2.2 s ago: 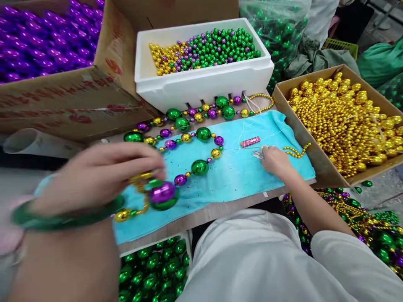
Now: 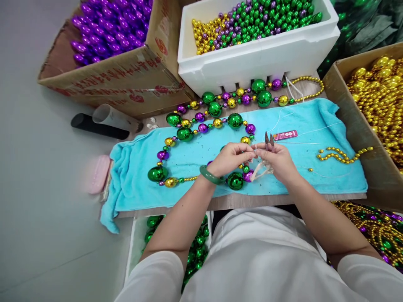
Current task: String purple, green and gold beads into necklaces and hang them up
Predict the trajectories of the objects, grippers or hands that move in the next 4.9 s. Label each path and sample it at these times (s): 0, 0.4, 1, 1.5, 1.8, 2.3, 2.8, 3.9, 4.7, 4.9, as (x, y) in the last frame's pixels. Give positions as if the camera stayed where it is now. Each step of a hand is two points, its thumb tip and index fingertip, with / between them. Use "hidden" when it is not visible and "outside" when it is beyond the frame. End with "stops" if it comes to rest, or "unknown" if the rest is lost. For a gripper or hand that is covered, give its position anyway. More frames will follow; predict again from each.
purple, green and gold bead necklace: (205, 155) (211, 152) (205, 153) (202, 152) (200, 153) (197, 151) (197, 154) (200, 155) (199, 151) (197, 152)
small scissors with string loop: (269, 147) (344, 194) (309, 171) (292, 161) stops
pink lighter: (285, 135) (285, 135) (285, 135) (285, 135) (285, 135) (289, 133) (282, 142) (269, 155) (262, 151) (261, 151)
left hand: (258, 155)/(254, 160) (256, 164)/(259, 152) (248, 164)/(254, 148) (244, 159)/(251, 141) (243, 158)/(249, 140) (247, 157)/(247, 140) (249, 161)/(250, 147) (255, 173)/(257, 157) (251, 172)/(257, 153) (251, 172)/(256, 153)
right hand: (255, 151)/(254, 148) (323, 195)/(328, 201) (295, 149)/(292, 146) (250, 163)/(247, 157) (271, 141)/(267, 138) (293, 134)/(293, 132) (278, 148)/(281, 143) (260, 158)/(262, 160) (255, 156)/(257, 158) (253, 157)/(258, 158)

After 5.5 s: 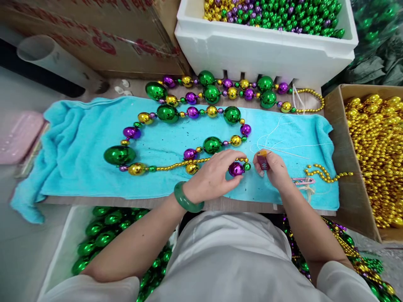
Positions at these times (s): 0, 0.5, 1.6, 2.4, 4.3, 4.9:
purple, green and gold bead necklace: (183, 141) (183, 141) (183, 141) (182, 150) hidden outside
pink lighter: (263, 160) (261, 163) (258, 162) (289, 145) stops
left hand: (240, 174)/(247, 159) (238, 176)/(245, 160) (239, 177)/(246, 161) (218, 175)/(219, 163) unknown
right hand: (263, 154)/(255, 163) (259, 157)/(257, 168) (255, 158)/(255, 169) (237, 167)/(231, 149) unknown

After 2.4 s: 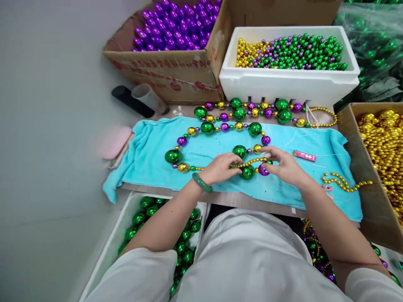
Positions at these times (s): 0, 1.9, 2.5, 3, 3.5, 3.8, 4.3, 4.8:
purple, green and gold bead necklace: (220, 151) hidden outside hidden hidden hidden hidden hidden
long beading needle: (302, 158) (302, 158) (302, 158) (302, 158) (302, 158) (302, 158) (297, 156) (292, 154)

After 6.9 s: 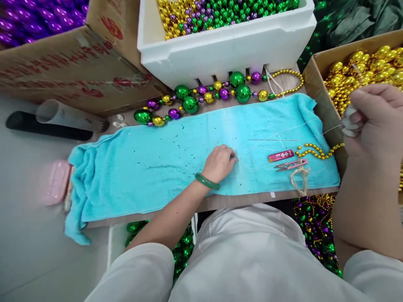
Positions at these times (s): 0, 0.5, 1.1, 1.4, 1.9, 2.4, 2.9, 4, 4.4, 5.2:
long white thread: (302, 137) (301, 127) (308, 120) (315, 130) (281, 139) (255, 146) (251, 147) (289, 120) (276, 113) (259, 130)
long beading needle: (272, 140) (272, 140) (295, 137) (289, 142) (276, 153) (258, 166) (248, 149) (246, 138) (249, 133) (255, 125)
left hand: (235, 158)/(234, 158) (303, 189)/(300, 191) (295, 129)/(292, 131) (293, 142)/(290, 145) (294, 127)/(299, 128) (264, 146)/(263, 143) (247, 150)/(249, 146) (241, 143)/(246, 140) (260, 119)/(261, 115) (255, 125)/(248, 122)
right hand: (352, 98)/(360, 97) (342, 88)/(348, 89) (345, 100)/(347, 101) (352, 113)/(356, 118) (337, 122)/(340, 128) (267, 141)/(268, 147) (251, 146)/(251, 149) (382, 71)/(377, 78) (329, 96)/(327, 93) outside

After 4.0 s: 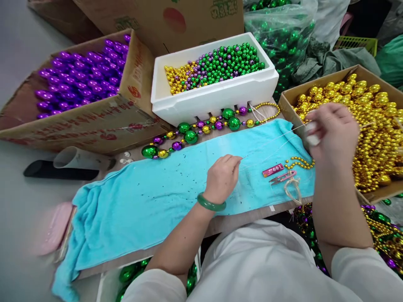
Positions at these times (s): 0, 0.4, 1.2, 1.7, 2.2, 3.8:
long white thread: (277, 139) (271, 134) (258, 152) stops
long beading needle: (242, 159) (244, 154) (247, 147) (245, 148) (244, 150) (232, 158)
left hand: (239, 163)/(243, 160) (252, 142)/(253, 139) (249, 147)/(244, 145) (250, 149)/(246, 149) (249, 153)/(246, 152) (232, 183)/(234, 181)
right hand: (321, 108)/(320, 111) (300, 121)/(299, 118) outside (399, 116)/outside outside/(400, 122) (217, 147)/(218, 141)

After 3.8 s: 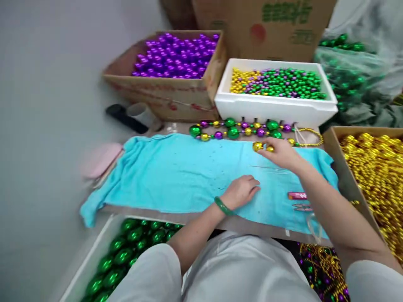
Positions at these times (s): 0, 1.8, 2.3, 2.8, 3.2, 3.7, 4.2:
large gold bead: (258, 147) hidden (218, 147) stops
large gold bead: (264, 148) hidden (227, 152) stops
large gold bead: (271, 149) hidden (232, 158) stops
large gold bead: hidden hidden hidden (339, 159) (240, 150) (232, 150) (232, 150)
large gold bead: hidden hidden hidden (353, 168) (291, 161) (246, 155) (246, 155)
right hand: (262, 150)/(262, 145) outside outside (309, 163)/(307, 150) (238, 152)/(240, 145) (247, 154)/(249, 149) (250, 153)/(251, 150)

